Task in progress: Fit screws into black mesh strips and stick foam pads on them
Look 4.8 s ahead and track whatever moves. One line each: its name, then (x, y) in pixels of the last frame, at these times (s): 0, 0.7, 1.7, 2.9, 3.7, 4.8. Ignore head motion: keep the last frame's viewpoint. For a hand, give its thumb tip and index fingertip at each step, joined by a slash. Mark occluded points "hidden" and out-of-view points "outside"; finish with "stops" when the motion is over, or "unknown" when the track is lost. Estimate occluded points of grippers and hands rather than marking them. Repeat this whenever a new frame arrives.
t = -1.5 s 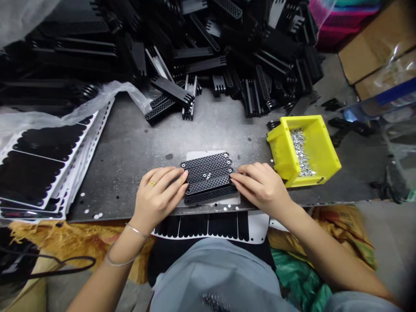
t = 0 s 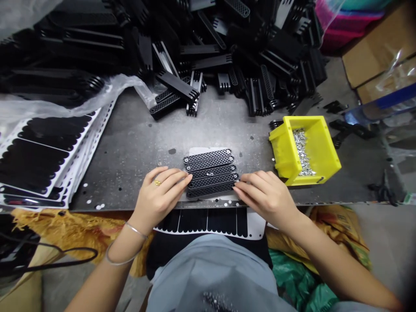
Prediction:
black mesh strip: (212, 189) hidden (216, 210) (215, 190) stops
left hand: (183, 185)/(193, 179) (184, 186)/(193, 180) (216, 235)/(218, 195) (197, 199)/(193, 193) (201, 181)/(201, 181) (188, 197)/(197, 202)
right hand: (238, 188)/(236, 186) (192, 195)/(191, 190) (241, 199)/(237, 183) (234, 189)/(233, 181) (241, 193)/(236, 189) (263, 216)/(267, 220)

